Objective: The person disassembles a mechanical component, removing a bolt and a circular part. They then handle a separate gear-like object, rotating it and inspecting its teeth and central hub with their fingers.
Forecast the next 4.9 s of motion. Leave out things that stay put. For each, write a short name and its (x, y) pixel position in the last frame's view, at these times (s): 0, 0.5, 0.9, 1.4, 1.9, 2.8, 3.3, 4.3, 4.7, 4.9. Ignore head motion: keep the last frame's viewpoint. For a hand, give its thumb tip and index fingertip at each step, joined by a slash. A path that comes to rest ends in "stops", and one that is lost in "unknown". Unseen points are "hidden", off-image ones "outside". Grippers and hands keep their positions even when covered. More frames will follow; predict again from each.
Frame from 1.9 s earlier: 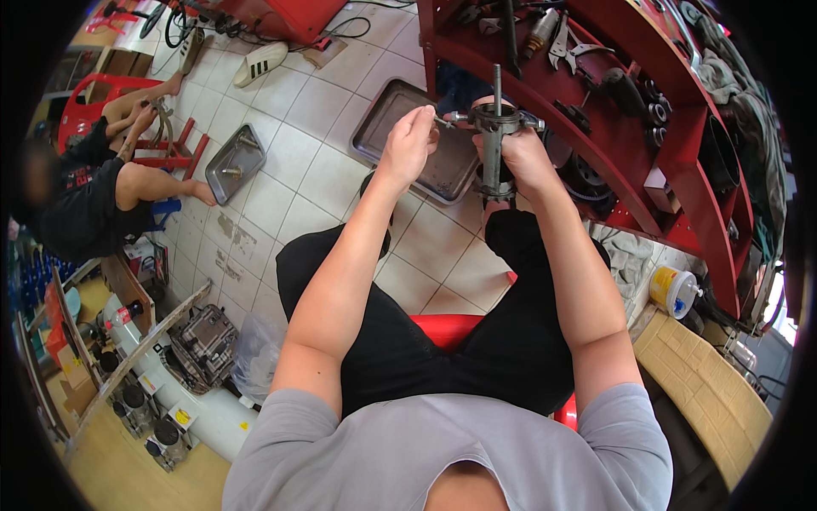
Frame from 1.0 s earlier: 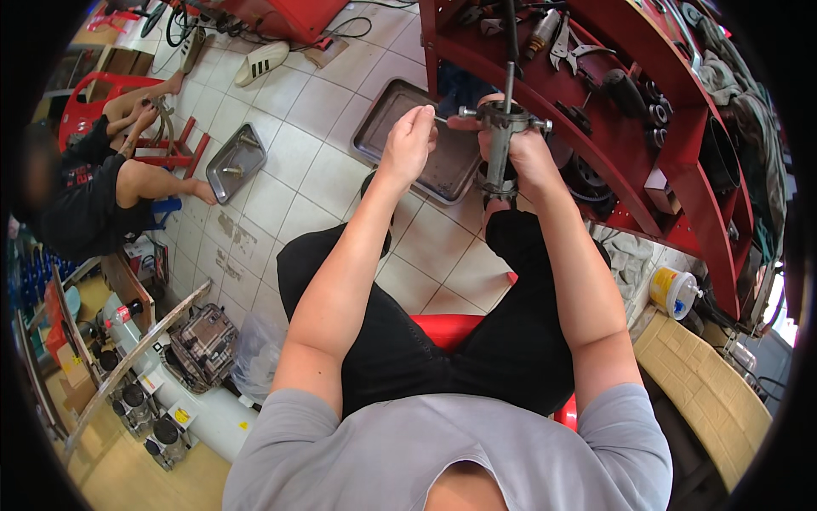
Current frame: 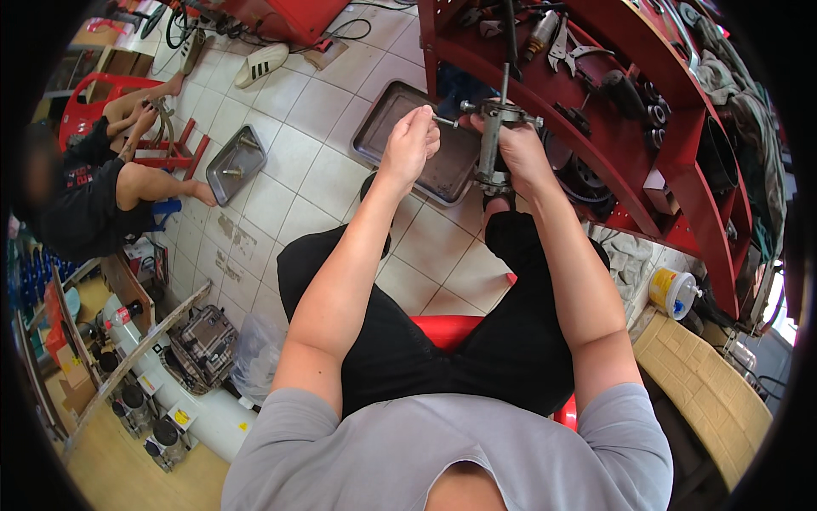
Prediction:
metal puller with ring and central rod: (493, 139) (488, 140) (490, 140) (496, 141) (495, 141) (451, 151) (488, 136) (508, 144) (484, 144) (479, 138)
thin silver bolt: (446, 121) (448, 124) (455, 124) (462, 131) (467, 132) hidden hidden hidden hidden hidden
silver hex clamping bolt: (534, 121) (528, 121) (529, 120) (538, 124) (536, 124) (478, 155) (517, 122) (544, 139) (517, 132) (513, 118)
silver hex clamping bolt: (470, 107) (462, 111) (463, 110) (469, 109) (470, 111) (430, 139) (468, 111) (484, 126) (463, 122) (459, 112)
left hand: (428, 104)/(428, 126) (435, 111)/(433, 131) (449, 119)/(443, 133) (450, 116)/(439, 150) (456, 121)/(456, 136) (425, 124)/(449, 128) (411, 161)/(419, 164) (449, 198)/(452, 198) (433, 158)/(434, 155) (432, 98)/(440, 107)
right hand: (473, 119)/(474, 114) (463, 126)/(466, 120) (467, 127)/(469, 120) (475, 127)/(477, 111) (476, 124)/(482, 113) (446, 150)/(448, 132) (477, 125)/(478, 117) (494, 140)/(495, 121) (479, 137)/(474, 127) (473, 128)/(469, 118)

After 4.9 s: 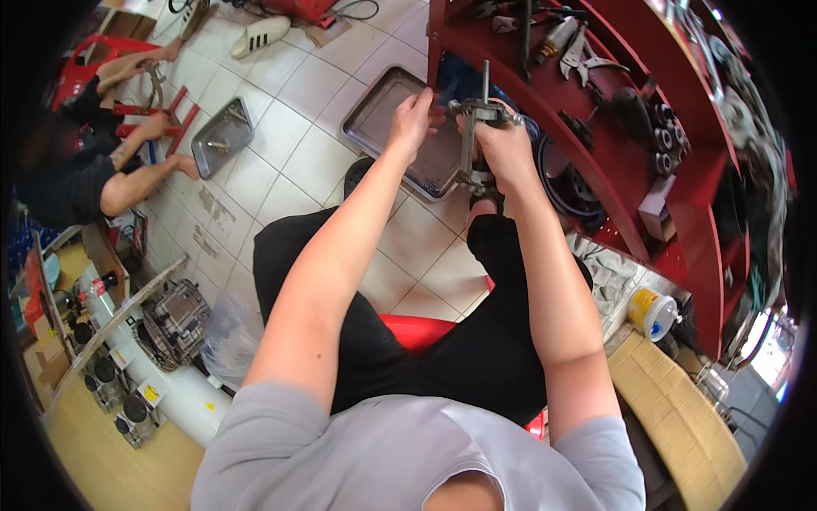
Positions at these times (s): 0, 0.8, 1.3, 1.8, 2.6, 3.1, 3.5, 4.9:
metal puller with ring and central rod: (474, 135) (428, 119) (446, 125) (427, 128) (458, 114) (467, 111) (464, 114) (437, 124)
silver hex clamping bolt: (513, 119) (458, 115) (474, 113) (453, 112) hidden hidden hidden (467, 119)
silver hex clamping bolt: (456, 106) (394, 103) (415, 106) (389, 107) (432, 104) (435, 101) (432, 107) (400, 123)
left hand: (429, 88)/(437, 97) (420, 110)/(413, 85) (435, 112)/(448, 105) (390, 97)/(436, 113) (423, 97)/(425, 115) (432, 103)/(434, 100) (423, 95)/(425, 122) (462, 147)/(445, 116)
right hand: (469, 125)/(465, 113) (478, 89)/(468, 130) (488, 93)/(476, 130) (467, 98)/(467, 124) (493, 97)/(494, 124) (505, 94)/(499, 123) (500, 95)/(498, 123) (470, 110)/(472, 116)

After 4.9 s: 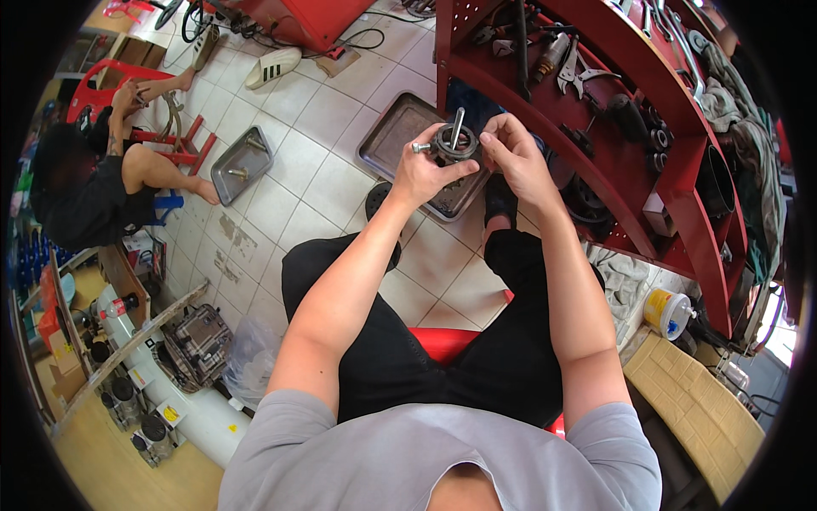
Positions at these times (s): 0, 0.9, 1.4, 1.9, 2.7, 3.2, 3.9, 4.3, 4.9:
metal puller with ring and central rod: (453, 147) (449, 140) (449, 141) (439, 138) (448, 221) (437, 435) outside outside outside
silver hex clamping bolt: (480, 141) (480, 132) (479, 136) (472, 132) (489, 223) (484, 465) outside outside outside
silver hex clamping bolt: (420, 147) (416, 140) (417, 142) (408, 137) (407, 213) (375, 432) outside outside outside
left hand: (477, 166)/(459, 139) (474, 157)/(457, 133) (474, 157)/(456, 135) (463, 150)/(448, 132) (472, 235)/(473, 228) (444, 457)/(471, 415) outside outside outside
right hand: (482, 132)/(484, 138) (491, 124)/(486, 126) (488, 127)/(484, 133) (481, 136)/(476, 128) (506, 217)/(506, 214) (491, 477)/(497, 458) outside outside outside

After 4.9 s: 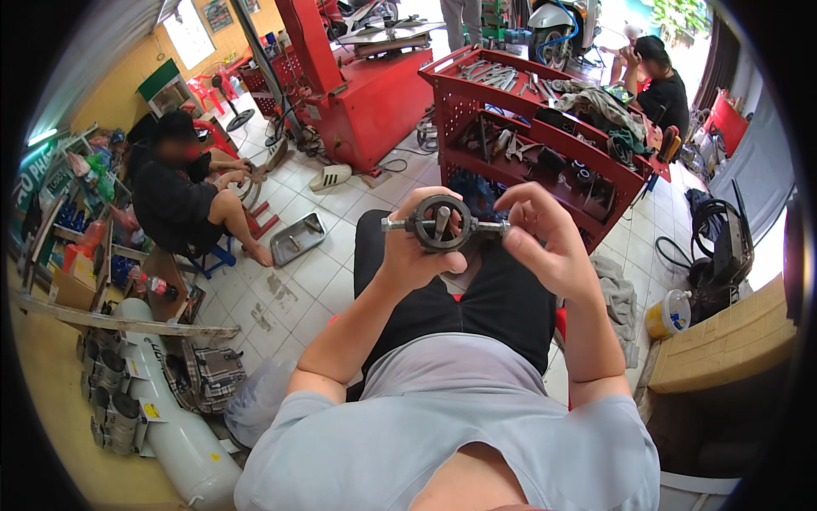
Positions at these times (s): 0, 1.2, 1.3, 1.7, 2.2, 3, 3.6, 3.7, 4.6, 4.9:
right hand: (503, 232)/(502, 214) (499, 242)/(500, 210) (501, 240)/(500, 212) (498, 244)/(501, 213) (497, 241)/(499, 211) (501, 238)/(504, 212) (502, 240)/(506, 230) (499, 238)/(507, 224) (503, 231)/(507, 215) (514, 223)/(512, 221)

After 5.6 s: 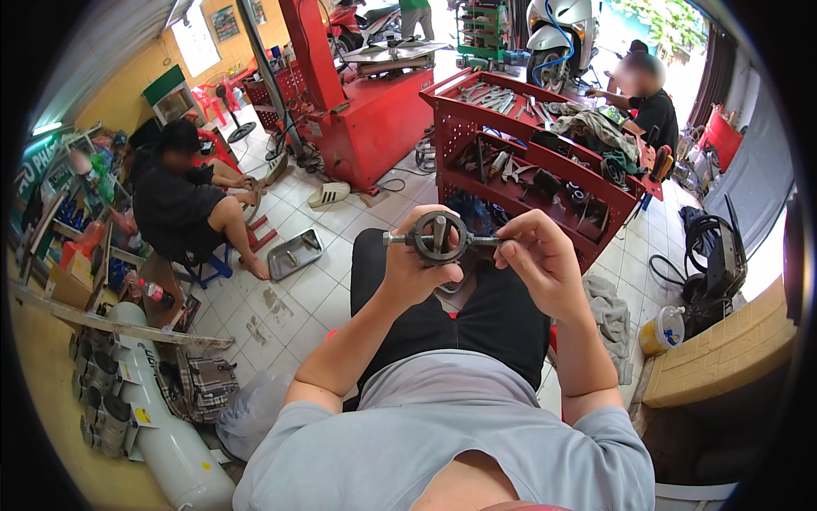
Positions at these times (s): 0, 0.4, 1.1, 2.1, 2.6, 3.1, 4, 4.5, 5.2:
metal puller with ring and central rod: (439, 238) (437, 237) (439, 237) (440, 237) (436, 229) (438, 231) (449, 234) (467, 243) (504, 236)
silver hex clamping bolt: (396, 239) (392, 238) (393, 238) (395, 237) (392, 230) (394, 231) (407, 234) (424, 241) (459, 232)
left hand: (457, 283)/(446, 214) (461, 277)/(447, 215) (461, 276)/(450, 215) (458, 281)/(449, 212) (449, 267)/(448, 211) (453, 267)/(450, 210) (473, 264)/(458, 226) (489, 280)/(478, 221) (458, 251)/(449, 211)
right hand: (500, 253)/(499, 233) (502, 245)/(498, 233) (509, 237)/(506, 222) (502, 249)/(504, 228) (496, 257)/(504, 239) (506, 243)/(507, 235) (515, 235)/(503, 234) (463, 274)/(473, 215) (483, 285)/(482, 241)

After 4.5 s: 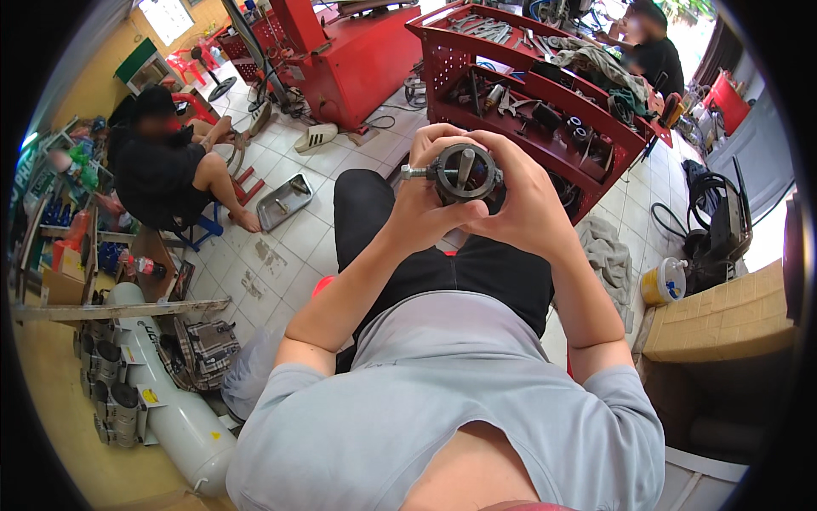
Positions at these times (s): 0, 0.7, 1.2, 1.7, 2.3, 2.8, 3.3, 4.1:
metal puller with ring and central rod: (465, 174) (508, 165) (501, 180) (508, 184) (507, 178) (503, 180) (500, 185) (508, 184)
silver hex clamping bolt: (414, 172) (455, 160) (443, 173) (447, 172) (446, 165) (443, 169) (439, 174) (447, 174)
left hand: (491, 216)/(476, 149) (454, 183)/(441, 135) (445, 186)/(430, 158) (436, 186)/(427, 148) (433, 169)/(423, 148) (434, 173)/(428, 160) (426, 177)/(424, 157) (433, 183)/(432, 165)
right hand: (460, 209)/(470, 141) (484, 222)/(482, 171) (478, 227)/(483, 170) (476, 224)/(486, 174) (477, 214)/(489, 163) (476, 216)/(487, 167) (478, 218)/(488, 171) (482, 220)/(494, 172)

